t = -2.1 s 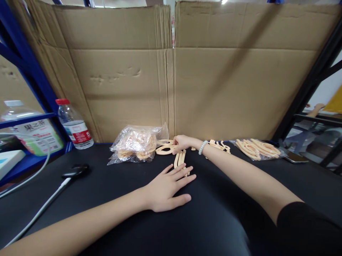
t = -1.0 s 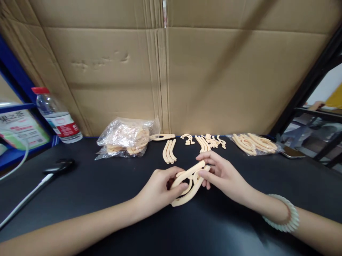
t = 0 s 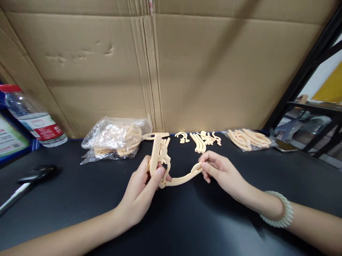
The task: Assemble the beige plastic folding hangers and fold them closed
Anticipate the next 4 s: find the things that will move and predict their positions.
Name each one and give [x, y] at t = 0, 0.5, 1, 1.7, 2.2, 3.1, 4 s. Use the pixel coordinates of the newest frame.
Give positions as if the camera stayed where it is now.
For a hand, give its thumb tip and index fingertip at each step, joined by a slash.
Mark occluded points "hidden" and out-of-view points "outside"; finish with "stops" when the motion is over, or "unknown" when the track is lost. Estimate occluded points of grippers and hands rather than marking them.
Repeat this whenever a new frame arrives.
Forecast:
beige plastic folding hanger: [169, 169] [167, 169] [170, 171] [179, 181] [173, 193] [159, 219] [158, 196]
beige hanger end piece: hidden hidden hidden [211, 162] [214, 175] [211, 229] [217, 138]
left hand: [163, 167]/[162, 174] [163, 169]/[163, 174] [167, 171]/[166, 178] [175, 188]/[175, 187] [178, 180]/[182, 180] [182, 188]/[172, 201] [175, 170]/[170, 190]
right hand: [198, 162]/[201, 167] [201, 157]/[205, 164] [203, 156]/[209, 161] [194, 171]/[200, 169] [194, 176]/[194, 179] [196, 203]/[190, 201] [217, 143]/[214, 137]

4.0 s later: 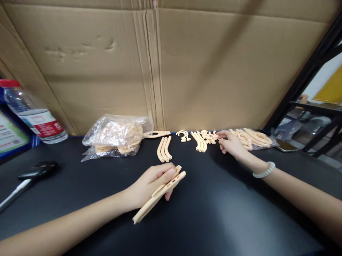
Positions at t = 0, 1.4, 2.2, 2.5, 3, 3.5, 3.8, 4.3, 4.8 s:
beige plastic folding hanger: [160, 193] [178, 179] [176, 176] [175, 176] [169, 171] stops
curved beige hanger arm: hidden [196, 163] [203, 162] [204, 162] [200, 156] [196, 139] [190, 136] [193, 136] [196, 137]
left hand: [178, 168]/[172, 188] [180, 172]/[181, 170] [179, 172]/[180, 184] [177, 168]/[175, 181] [171, 160]/[170, 173] [172, 160]/[170, 173] [172, 160]/[170, 174] [174, 160]/[171, 174] [176, 161]/[173, 175]
right hand: [219, 142]/[216, 135] [191, 187]/[189, 190] [199, 179]/[194, 188] [196, 183]/[196, 192] [202, 166]/[191, 167] [208, 144]/[198, 141] [203, 143]/[191, 141] [195, 152]/[187, 147] [196, 152]/[192, 150]

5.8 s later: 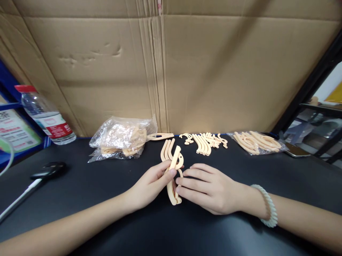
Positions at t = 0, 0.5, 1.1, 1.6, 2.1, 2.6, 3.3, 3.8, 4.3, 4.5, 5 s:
beige plastic folding hanger: [174, 178] [171, 176] [168, 179] [165, 182] [180, 182] [180, 184] [148, 194] [152, 196] [151, 197] [152, 194] [170, 176]
beige hanger end piece: hidden hidden [186, 178] [203, 185] [203, 194] [202, 199] [204, 192] [221, 128] [214, 141] [215, 141] hidden
beige hanger hook: hidden hidden hidden hidden hidden hidden hidden [166, 198] [169, 201] [170, 199] [185, 167]
left hand: [178, 169]/[182, 173] [176, 165]/[179, 168] [174, 167]/[177, 173] [173, 173]/[177, 169] [176, 180]/[177, 179] [175, 183]/[171, 190] [170, 160]/[170, 172] [170, 160]/[168, 166] [170, 160]/[165, 164] [169, 158]/[163, 161] [170, 161]/[160, 162]
right hand: [192, 195]/[178, 192] [195, 187]/[184, 188] [192, 170]/[186, 162] [188, 168]/[186, 171] [185, 182]/[187, 194] [184, 186]/[189, 196] [186, 173]/[190, 184] [222, 129]/[222, 130] [221, 145]/[209, 143] [205, 162]/[194, 162] [193, 191]/[182, 188]

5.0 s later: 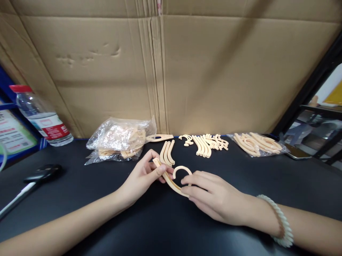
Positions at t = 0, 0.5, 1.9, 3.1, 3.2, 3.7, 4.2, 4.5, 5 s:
beige plastic folding hanger: [170, 180] [169, 179] [155, 171] [151, 172] [152, 172] [154, 151] [160, 154] [164, 154] [165, 149]
beige hanger hook: [185, 171] [194, 166] [203, 176] [201, 180] [201, 176] [201, 174] [198, 163] [200, 158] [194, 134]
left hand: [169, 164]/[160, 165] [163, 159]/[155, 156] [183, 194]/[181, 197] [181, 194]/[180, 201] [179, 192]/[178, 198] [161, 170]/[169, 171] [162, 170]/[165, 167] [162, 171]/[168, 168] [161, 172]/[169, 167]
right hand: [194, 196]/[182, 192] [191, 188]/[187, 184] [187, 196]/[187, 192] [188, 200]/[196, 203] [189, 192]/[197, 195] [189, 185]/[197, 190] [197, 172]/[189, 174] [201, 164]/[192, 165] [198, 142]/[190, 140]

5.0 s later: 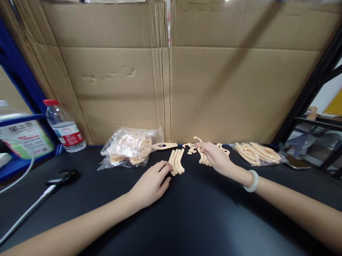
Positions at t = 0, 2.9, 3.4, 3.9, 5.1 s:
beige plastic folding hanger: [164, 146] [165, 142] [171, 136] [191, 148] [206, 181]
beige hanger hook: [197, 143] [189, 149] stops
left hand: [168, 177]/[175, 173] [170, 153]/[165, 146] [175, 160]/[174, 142] [181, 172]/[192, 154] [184, 185]/[190, 174]

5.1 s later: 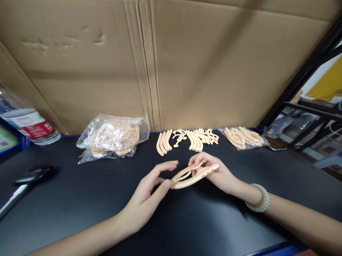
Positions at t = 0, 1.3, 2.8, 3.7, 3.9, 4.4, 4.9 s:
beige plastic folding hanger: [193, 175] [175, 174] [164, 215] [162, 193] [166, 182] [165, 179] [168, 185]
beige hanger end piece: hidden hidden [213, 218] [222, 158] [232, 130] [219, 136] [211, 137]
left hand: [172, 180]/[178, 167] [166, 169]/[168, 171] [183, 192]/[177, 204] [177, 171]/[180, 177] [167, 163]/[170, 158] [159, 151]/[170, 153] [174, 170]/[176, 157]
right hand: [195, 170]/[197, 170] [198, 163]/[200, 166] [193, 201]/[193, 209] [208, 155]/[202, 159] [219, 135]/[215, 134] [217, 140]/[213, 133] [187, 200]/[174, 193]

